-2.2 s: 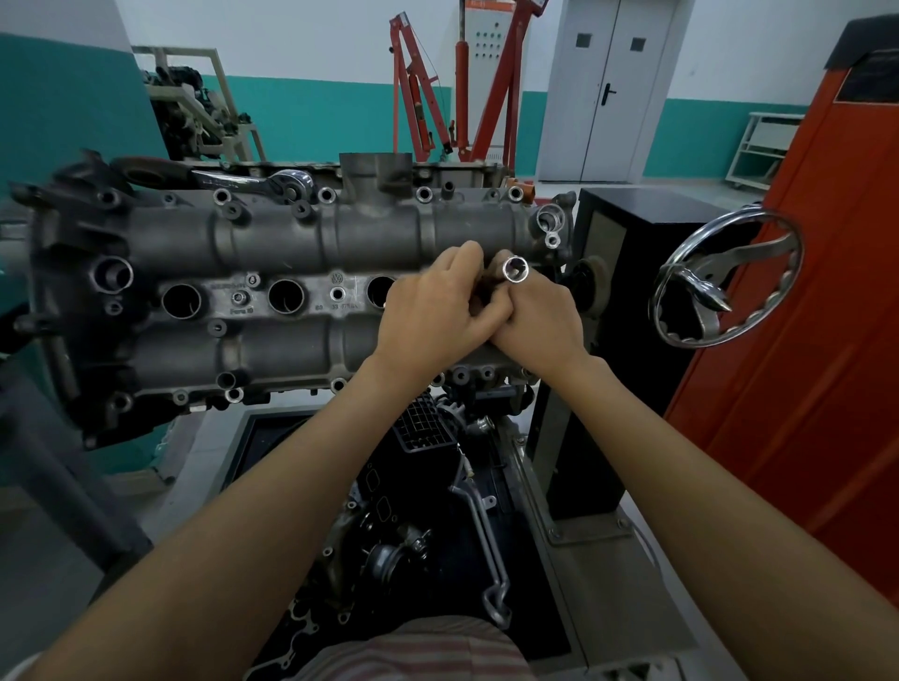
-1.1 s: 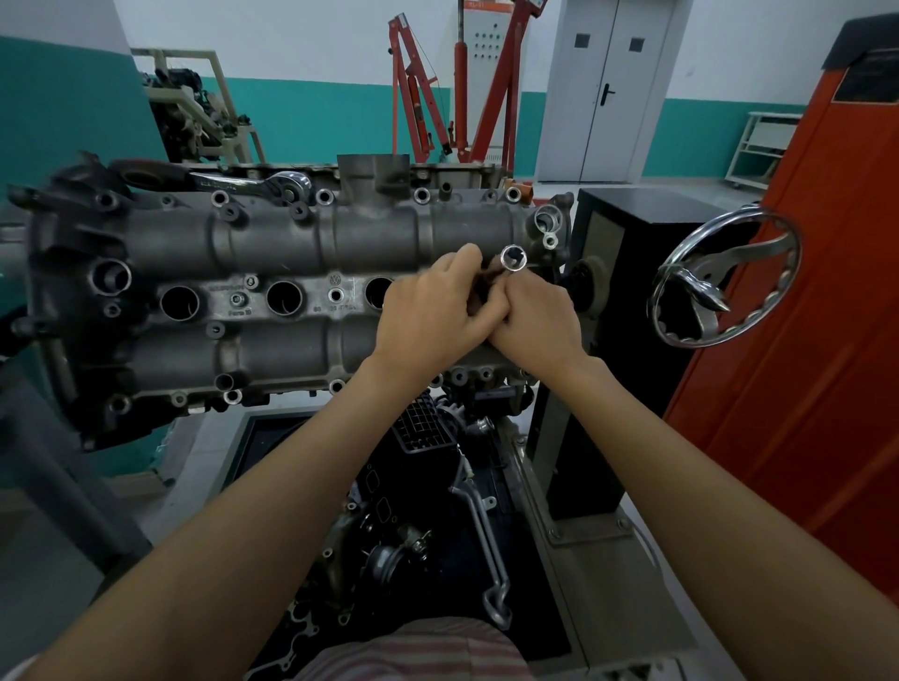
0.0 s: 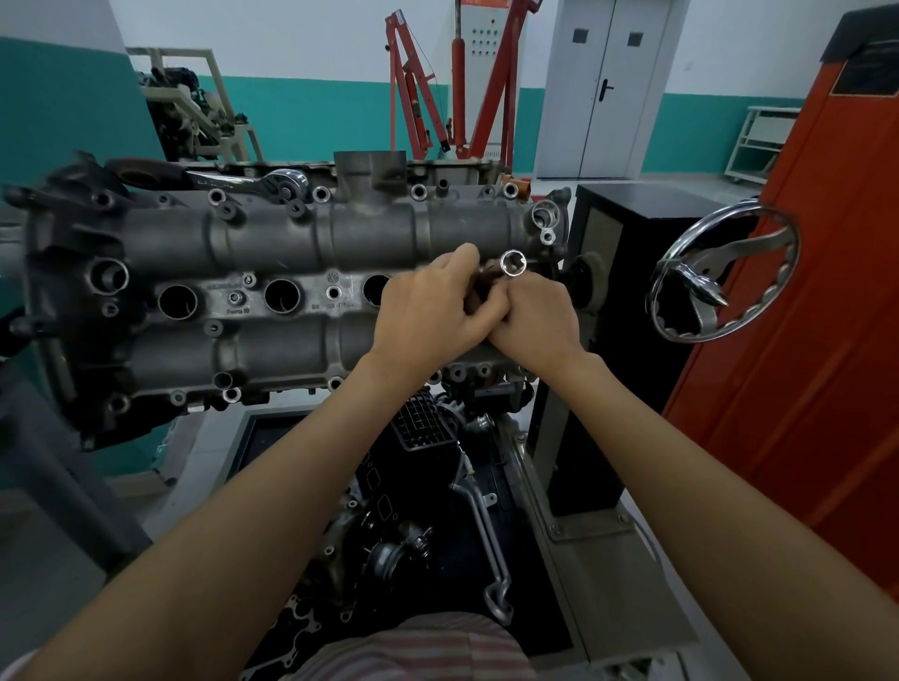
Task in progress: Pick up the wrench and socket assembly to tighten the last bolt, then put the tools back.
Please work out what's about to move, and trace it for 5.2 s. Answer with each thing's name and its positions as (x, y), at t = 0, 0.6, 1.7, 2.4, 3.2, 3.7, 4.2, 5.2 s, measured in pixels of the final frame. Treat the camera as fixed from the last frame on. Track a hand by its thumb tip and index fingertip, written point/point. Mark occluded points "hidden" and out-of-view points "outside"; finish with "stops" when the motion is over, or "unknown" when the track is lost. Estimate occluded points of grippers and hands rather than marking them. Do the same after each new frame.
right hand: (479, 301)/(490, 311) (478, 295)/(487, 301) (469, 292)/(497, 308) (474, 295)/(476, 293) (474, 296)/(470, 291) (475, 292)/(481, 286) (473, 298)/(477, 299) (475, 294)/(477, 300)

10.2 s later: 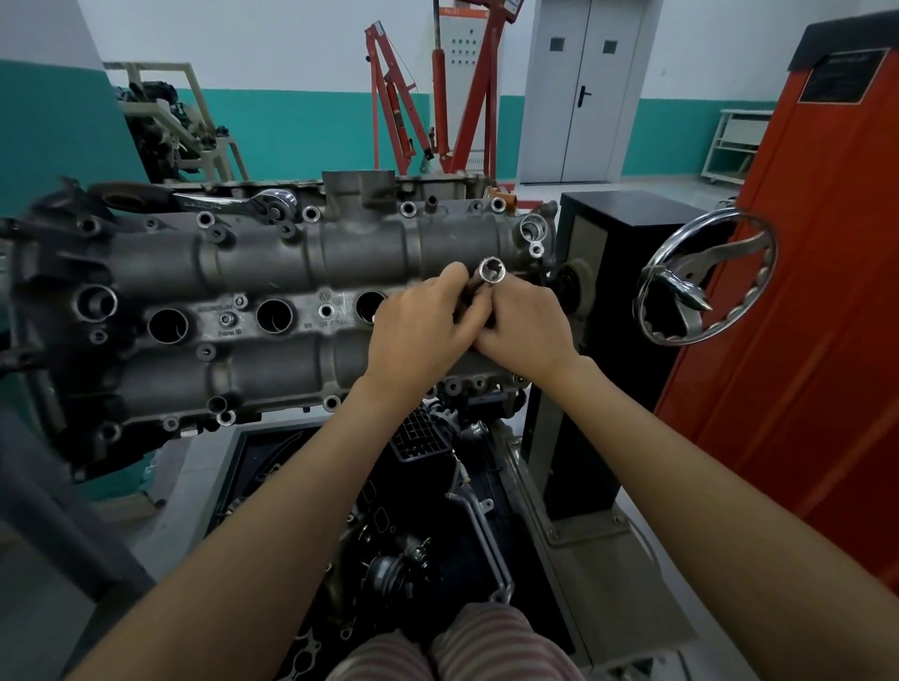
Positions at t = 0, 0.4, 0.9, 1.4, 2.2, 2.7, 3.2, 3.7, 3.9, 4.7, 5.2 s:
right hand: (462, 303)/(467, 300) (467, 306)/(476, 312) (467, 307)/(473, 318) (466, 303)/(472, 317) (467, 301)/(476, 315) (466, 303)/(477, 319) (469, 309)/(486, 321) (469, 304)/(481, 322) (464, 304)/(487, 317) (463, 303)/(478, 312) (464, 311)/(478, 313)

